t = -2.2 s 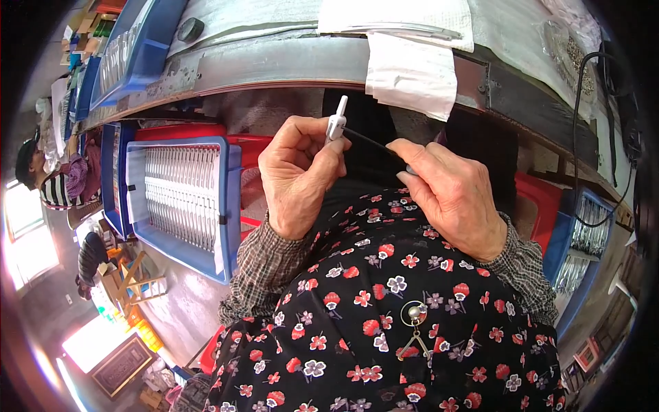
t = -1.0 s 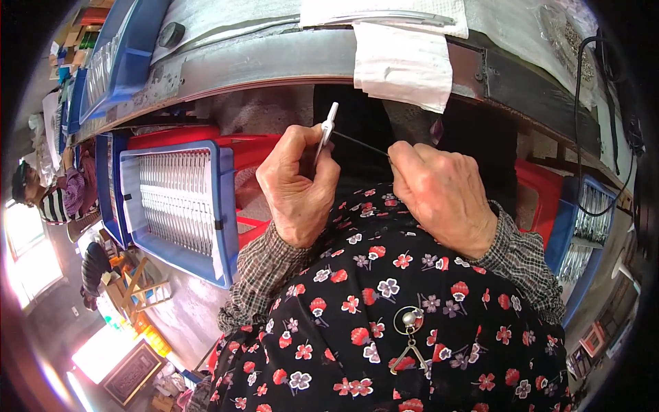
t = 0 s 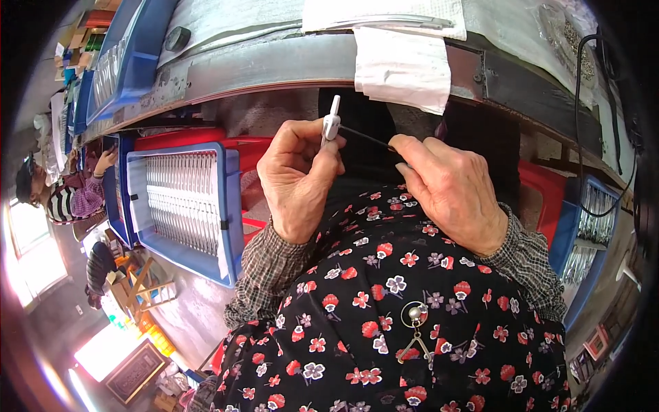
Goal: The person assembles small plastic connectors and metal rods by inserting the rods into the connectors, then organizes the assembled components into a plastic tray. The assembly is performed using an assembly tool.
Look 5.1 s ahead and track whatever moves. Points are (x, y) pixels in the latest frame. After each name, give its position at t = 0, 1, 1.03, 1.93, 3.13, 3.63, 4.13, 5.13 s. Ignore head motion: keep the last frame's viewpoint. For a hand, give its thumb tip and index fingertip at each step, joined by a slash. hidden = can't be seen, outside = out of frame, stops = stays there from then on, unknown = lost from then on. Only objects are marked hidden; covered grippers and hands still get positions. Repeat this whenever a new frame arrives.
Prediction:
screwdriver with grey handle and black shaft: (392, 149) (389, 159) (388, 160) (394, 164) (379, 148) (355, 147) (345, 145) (333, 150)
metal compass with white plastic head: (329, 134) (329, 144) (329, 144) (317, 148) (227, 216) (229, 223) stops
left hand: (333, 145)/(331, 127) (329, 154)/(328, 139) (329, 156)/(328, 141) (313, 161)/(311, 146) (228, 213)/(224, 207) (231, 220)/(227, 208) stops
right hand: (405, 167)/(402, 148) (399, 173)/(407, 166) (399, 175)/(408, 170) (388, 180)/(391, 173) (376, 163)/(381, 158) (354, 158)/(357, 155) (345, 156)/(348, 153) (332, 162)/(338, 158)

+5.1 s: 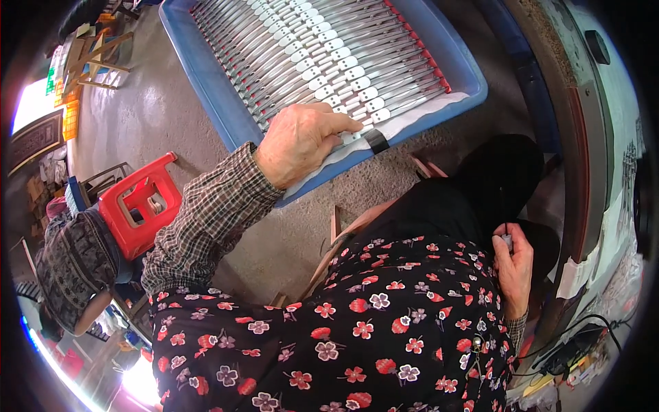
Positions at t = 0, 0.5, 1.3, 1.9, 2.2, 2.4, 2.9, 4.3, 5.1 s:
screwdriver with grey handle and black shaft: (506, 232) (507, 233) (547, 323) outside outside outside (357, 406) outside (403, 287)
metal compass with white plastic head: hidden hidden hidden hidden hidden hidden (585, 368) (526, 402) (401, 216)
left hand: (334, 139)/(357, 124) (334, 124)/(355, 112) (593, 272)/(613, 267) unknown
right hand: (495, 238)/(497, 237) (496, 238)/(498, 237) (535, 334)/(547, 321) outside outside outside (343, 404)/(363, 407) outside (392, 291)/(416, 295)

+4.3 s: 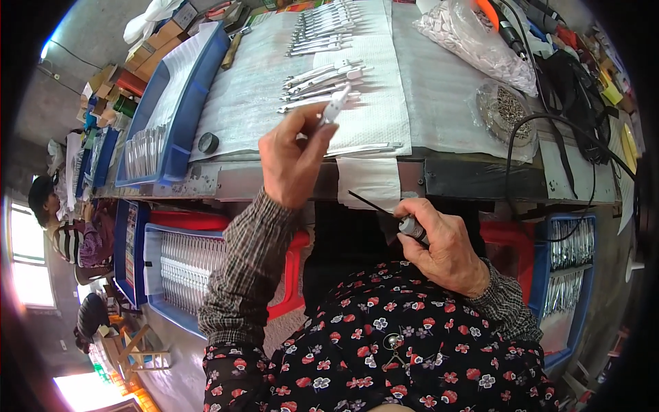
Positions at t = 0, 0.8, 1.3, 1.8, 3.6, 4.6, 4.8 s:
screwdriver with grey handle and black shaft: (402, 220) (336, 199) (327, 192) (325, 194) (323, 210) (320, 206) (320, 204)
metal compass with white plastic head: (327, 117) (301, 192) (294, 186) (292, 189) (291, 204) stops
left hand: (328, 129)/(324, 111) (303, 192)/(303, 187) (297, 189)/(295, 185) (294, 194)/(291, 189) (290, 210)/(289, 204) (291, 206)/(290, 201) (292, 203)/(290, 198)
right hand: (400, 234)/(397, 211) (346, 208)/(334, 190) (335, 202)/(325, 185) (336, 203)/(323, 186) (322, 218)/(321, 211) (321, 215)/(320, 205) (324, 213)/(319, 200)

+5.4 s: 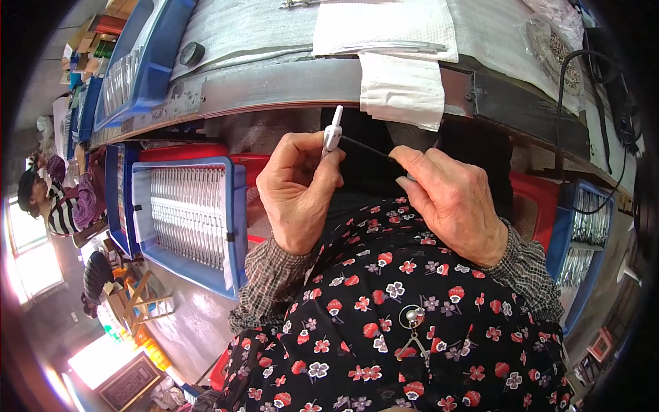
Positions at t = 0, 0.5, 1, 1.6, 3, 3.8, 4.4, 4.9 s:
screwdriver with grey handle and black shaft: (396, 163) (401, 156) (398, 157) (392, 158) (390, 175) (394, 184) (387, 175) (393, 183)
metal compass with white plastic head: (331, 145) (330, 141) (333, 143) (328, 149) (328, 160) (331, 165) (329, 160) (332, 165)
left hand: (336, 154)/(332, 139) (333, 152)/(329, 141) (334, 158)/(329, 149) (329, 162)/(325, 152) (328, 172)/(326, 165) (330, 175)/(329, 167) (328, 171)/(326, 163) (330, 177)/(328, 169)
right hand: (403, 183)/(398, 157) (418, 174)/(403, 140) (416, 173)/(404, 153) (409, 177)/(401, 158) (398, 186)/(406, 181) (389, 193)/(397, 198) (392, 190)/(392, 175) (392, 191)/(400, 190)

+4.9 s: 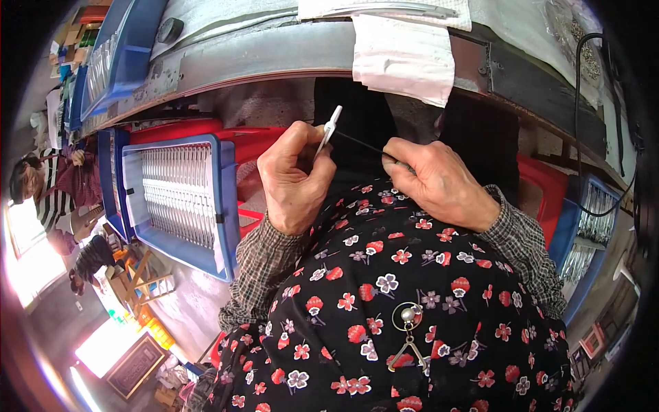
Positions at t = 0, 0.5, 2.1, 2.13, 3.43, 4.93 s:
screwdriver with grey handle and black shaft: (391, 158) (393, 154) (400, 139) (399, 140) (388, 153) (404, 134)
metal compass with white plastic head: (325, 138) (321, 129) (321, 127) (322, 128) (333, 127) (337, 129)
left hand: (323, 151)/(322, 142) (323, 140)/(322, 128) (322, 138)/(319, 127) (324, 139)/(321, 130) (333, 135)/(330, 124) (339, 137)/(326, 110)
right hand: (391, 167)/(399, 166) (395, 174)/(389, 155) (417, 158)/(395, 122) (416, 162)/(395, 125) (382, 172)/(383, 151) (389, 158)/(391, 151)

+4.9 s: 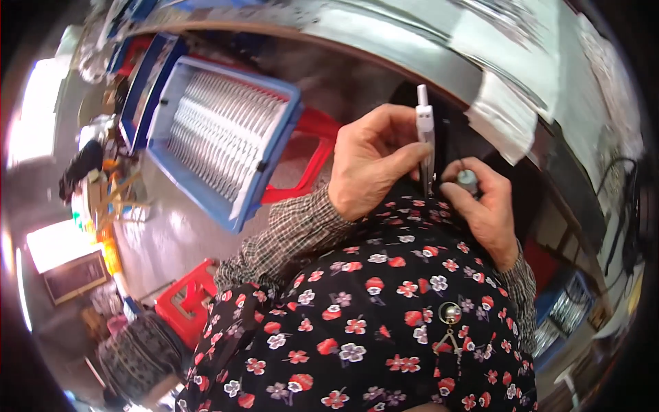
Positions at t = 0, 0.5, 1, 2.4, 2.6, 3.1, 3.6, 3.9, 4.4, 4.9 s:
screwdriver with grey handle and black shaft: (464, 173) (492, 172) (493, 167) (476, 159) (476, 159) (475, 161) (478, 163) (470, 170) (488, 167) (495, 170)
metal compass with white plastic head: (426, 142) (309, 126) (300, 170) (311, 178) (312, 178) (311, 180) (309, 172) hidden hidden hidden
left hand: (425, 150)/(424, 123) (309, 131)/(305, 107) (305, 167)/(306, 150) (311, 177)/(316, 159) (312, 177)/(317, 159) (311, 177)/(316, 159) (307, 174)/(313, 159) (300, 167)/(307, 150) (396, 100)/(413, 84) (495, 56)/(504, 51)
right hand: (445, 187)/(447, 182) (478, 181)/(479, 180) (482, 178)/(483, 178) (467, 171)/(468, 170) (467, 170)/(467, 169) (467, 172)/(467, 169) (466, 175)/(469, 174) (462, 181)/(464, 172) (486, 180)/(489, 164) (494, 183)/(498, 166)

